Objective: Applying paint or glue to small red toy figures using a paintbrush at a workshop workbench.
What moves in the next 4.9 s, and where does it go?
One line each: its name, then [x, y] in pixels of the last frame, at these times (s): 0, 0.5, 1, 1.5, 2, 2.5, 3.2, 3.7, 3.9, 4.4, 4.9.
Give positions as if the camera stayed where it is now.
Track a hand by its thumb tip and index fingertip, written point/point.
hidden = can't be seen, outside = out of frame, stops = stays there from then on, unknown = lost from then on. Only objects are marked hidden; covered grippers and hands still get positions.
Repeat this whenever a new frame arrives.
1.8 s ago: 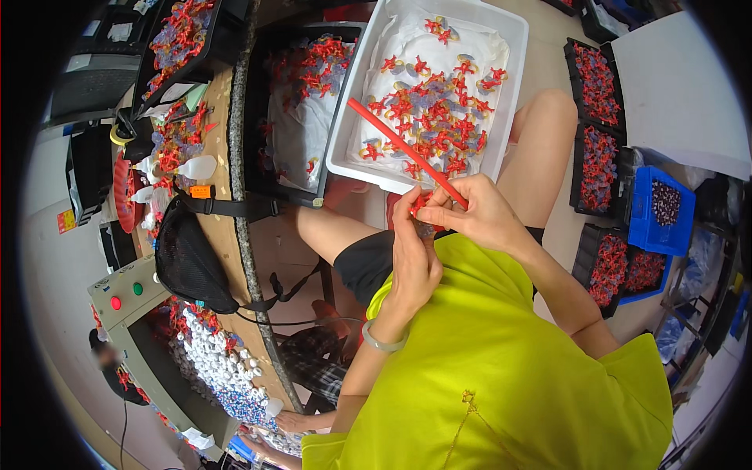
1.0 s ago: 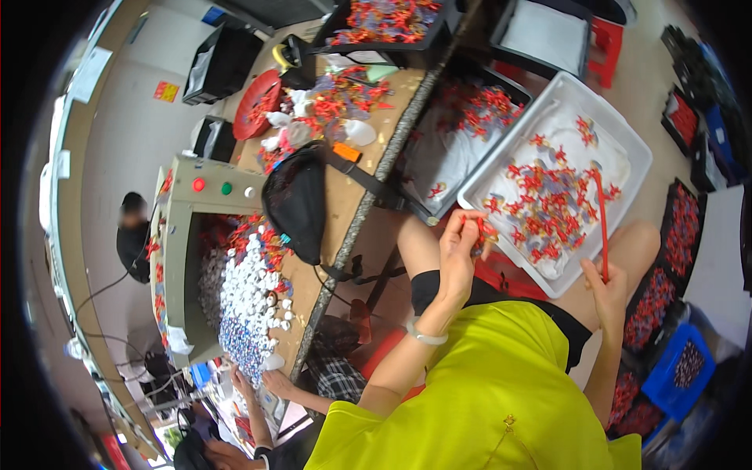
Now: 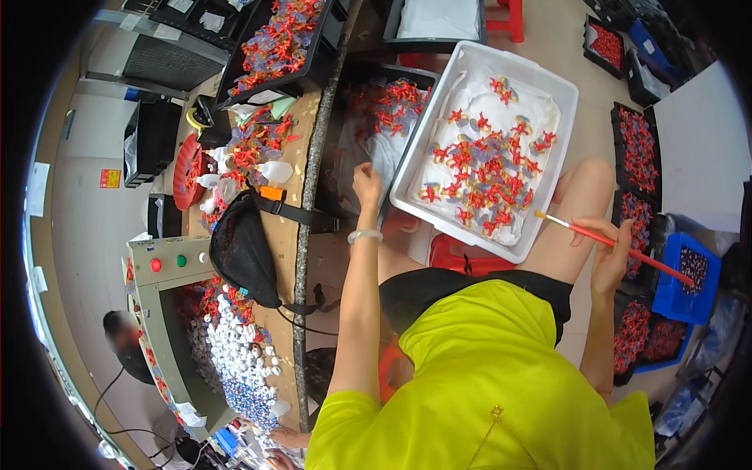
red-handled paintbrush: [613, 244] [591, 274] [592, 240] [591, 246] [603, 239] [607, 244] [609, 233] [606, 239] [607, 235] [610, 237] [599, 251]
small red toy figure: hidden hidden [407, 182] [490, 259] [494, 262] [494, 265] [497, 272] [498, 270] [498, 271] [497, 270] [490, 265]
left hand: [372, 171]/[367, 166] [373, 145]/[369, 132] [412, 187]/[398, 172] [497, 277]/[485, 239] [501, 281]/[495, 242] [497, 285]/[496, 245] [503, 291]/[497, 252] [502, 288]/[498, 249] [504, 290]/[499, 251] [505, 292]/[500, 250] [506, 285]/[488, 235]
right hand: [630, 224]/[584, 225] [577, 246]/[557, 246] [573, 220]/[563, 211] [550, 250]/[537, 249] [543, 247]/[539, 249] [532, 254]/[535, 256] [542, 246]/[544, 247] [539, 254]/[538, 257] [541, 253]/[539, 258] [542, 249]/[543, 253] [562, 250]/[552, 255]

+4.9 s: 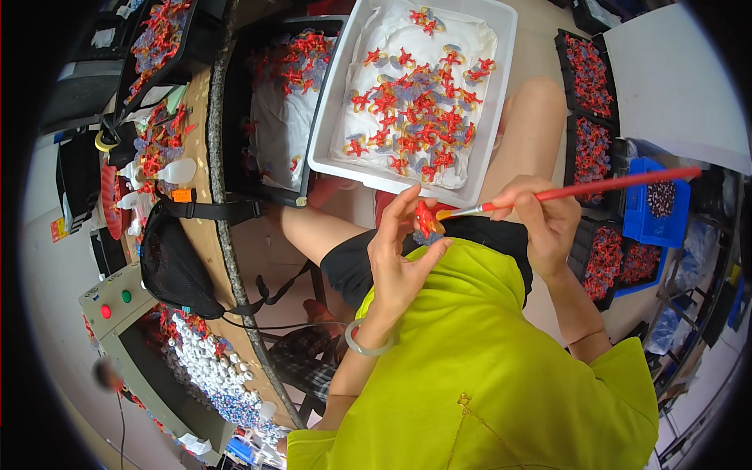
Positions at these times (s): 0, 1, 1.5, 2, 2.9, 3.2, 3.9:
red-handled paintbrush: [568, 192] [545, 275] [545, 250] [541, 230] [509, 201] [550, 184] [559, 203]
small red toy figure: [427, 222] [415, 228] [409, 224] [414, 224] [417, 214] [420, 223] [416, 221]
left hand: [452, 242]/[416, 186] [435, 233]/[405, 202] [432, 235]/[412, 194] [443, 234]/[382, 193] [429, 233]/[420, 201] [434, 237]/[425, 209] [436, 243]/[412, 207]
right hand: [516, 196]/[503, 202] [456, 248]/[456, 243] [467, 234]/[460, 231] [473, 239]/[463, 238] [470, 177]/[459, 171] [475, 206]/[467, 202] [495, 212]/[484, 217]

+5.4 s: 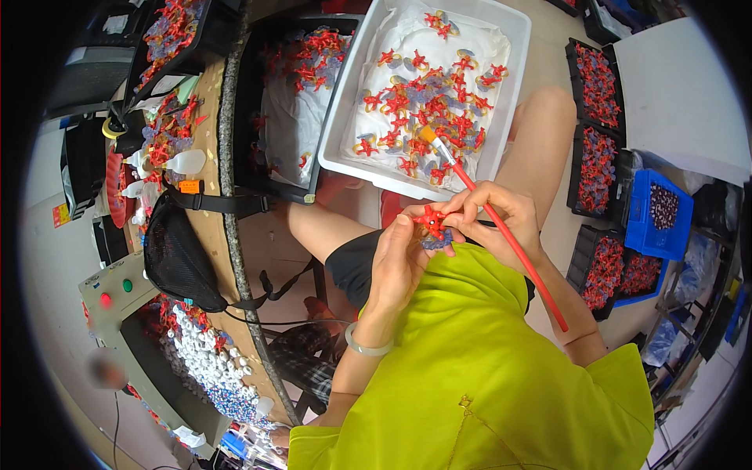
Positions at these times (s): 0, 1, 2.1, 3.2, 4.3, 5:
red-handled paintbrush: [499, 223] [582, 232] [536, 229] [576, 166] [506, 203] [582, 202]
small red toy figure: hidden hidden [420, 199] [437, 209] [431, 200] [416, 204]
left hand: [402, 214]/[441, 207] [305, 94]/[299, 79] [422, 213]/[425, 187] [438, 224]/[439, 199] [426, 220]/[416, 183] [433, 229]/[414, 192]
right hand: [451, 224]/[466, 220] [561, 200]/[561, 194] [464, 217]/[458, 204] [490, 190]/[488, 195] [456, 191]/[465, 182] [499, 202]/[484, 201]

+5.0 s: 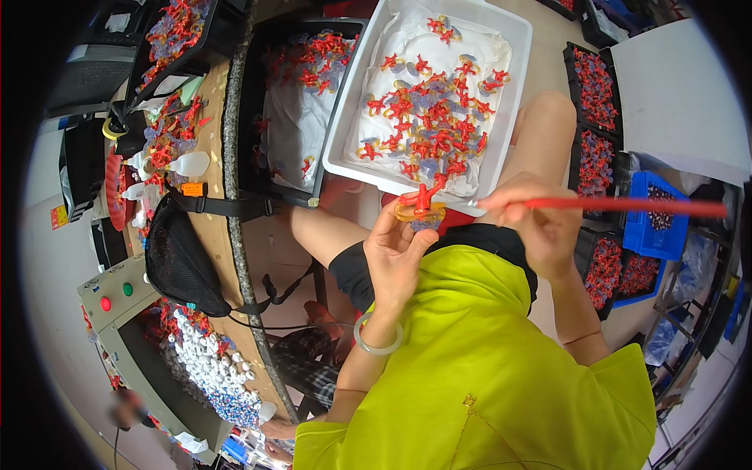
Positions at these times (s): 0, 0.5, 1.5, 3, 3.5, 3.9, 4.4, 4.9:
red-handled paintbrush: [585, 203] [579, 217] [579, 196] [570, 178] [549, 223] [563, 244] [573, 215] [508, 226]
small red toy figure: hidden hidden hidden [350, 124] [412, 209] [422, 209] [433, 212] [430, 211]
left hand: [439, 232]/[419, 196] [445, 237]/[417, 196] [431, 235]/[418, 199] [334, 141]/[344, 122] [399, 226]/[412, 202] [404, 224]/[423, 201] [418, 227]/[433, 206] [442, 233]/[416, 196]
right hand: [507, 205]/[491, 204] [490, 219]/[487, 219] [486, 206]/[482, 206] [527, 167]/[514, 162] [472, 214]/[466, 211] [477, 215]/[475, 213] [485, 208]/[480, 208] [456, 207]/[463, 201]

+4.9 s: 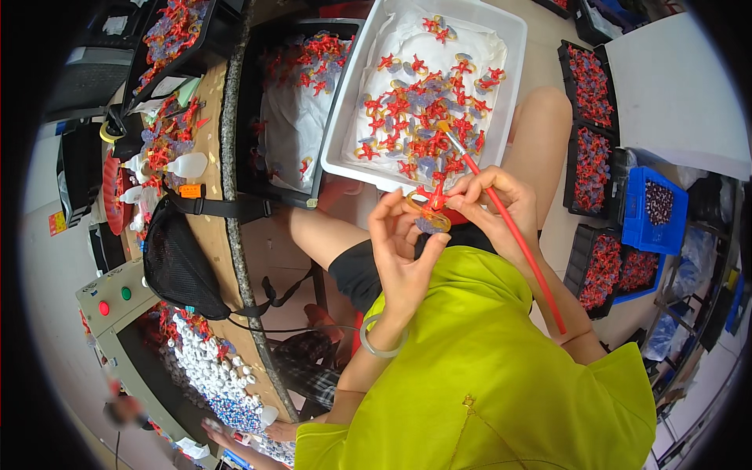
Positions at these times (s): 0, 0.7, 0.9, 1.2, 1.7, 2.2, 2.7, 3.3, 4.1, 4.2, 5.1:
red-handled paintbrush: [509, 220] [585, 207] [581, 197] [578, 222] [577, 260] [586, 195] [590, 171] [519, 211] [554, 176] [574, 185] [556, 147]
small red toy figure: [430, 207] [420, 212] [419, 214] [420, 216] [426, 214] [426, 212] [428, 216] [431, 217] [122, 47] [135, 55] hidden
left hand: [442, 229]/[415, 192] [431, 237]/[419, 203] [436, 237]/[416, 202] [443, 241]/[417, 203] [448, 236]/[417, 204] [426, 238]/[429, 203] [419, 240]/[428, 203] [426, 225]/[430, 208] [152, 31]/[133, 41] [159, 57]/[144, 55] [328, 83]/[321, 78]
right hand: [456, 202]/[463, 195] [488, 217]/[482, 211] [484, 204]/[483, 206] [481, 222]/[482, 220] [467, 249]/[474, 234] [482, 224]/[482, 215] [496, 212]/[493, 213] [440, 198]/[464, 189] [518, 145]/[520, 146] [539, 148]/[540, 150] [575, 134]/[566, 155]

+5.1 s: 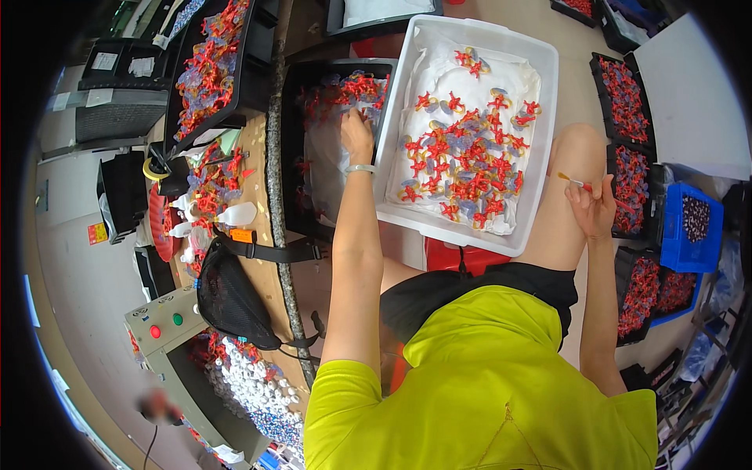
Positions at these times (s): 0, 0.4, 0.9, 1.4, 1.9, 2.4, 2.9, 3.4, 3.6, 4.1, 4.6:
red-handled paintbrush: [591, 190] [591, 203] [565, 309] [589, 321] [596, 320] [602, 302] [590, 276] [202, 198] [151, 218] [160, 265] [586, 273]
small red toy figure: hidden [357, 152] [457, 276] [468, 284] [473, 289] [482, 293] [468, 288] [375, 296] [344, 318] [325, 335] [429, 288]
left hand: [368, 122]/[360, 118] [359, 166]/[355, 162] [451, 294]/[444, 243] [447, 297]/[460, 249] [453, 299]/[473, 253] [468, 308]/[482, 258] [458, 309]/[471, 258] [378, 315]/[368, 274] [341, 339]/[332, 299] [329, 352]/[314, 318] [436, 312]/[419, 272]
right hand: [610, 175]/[600, 199] [595, 190]/[577, 193] [505, 301]/[494, 279] [505, 336]/[507, 311] [519, 342]/[514, 314] [521, 337]/[517, 311] [535, 300]/[521, 295] [201, 260]/[209, 251] [163, 239]/[166, 222] [158, 272]/[167, 269] [506, 277]/[510, 272]

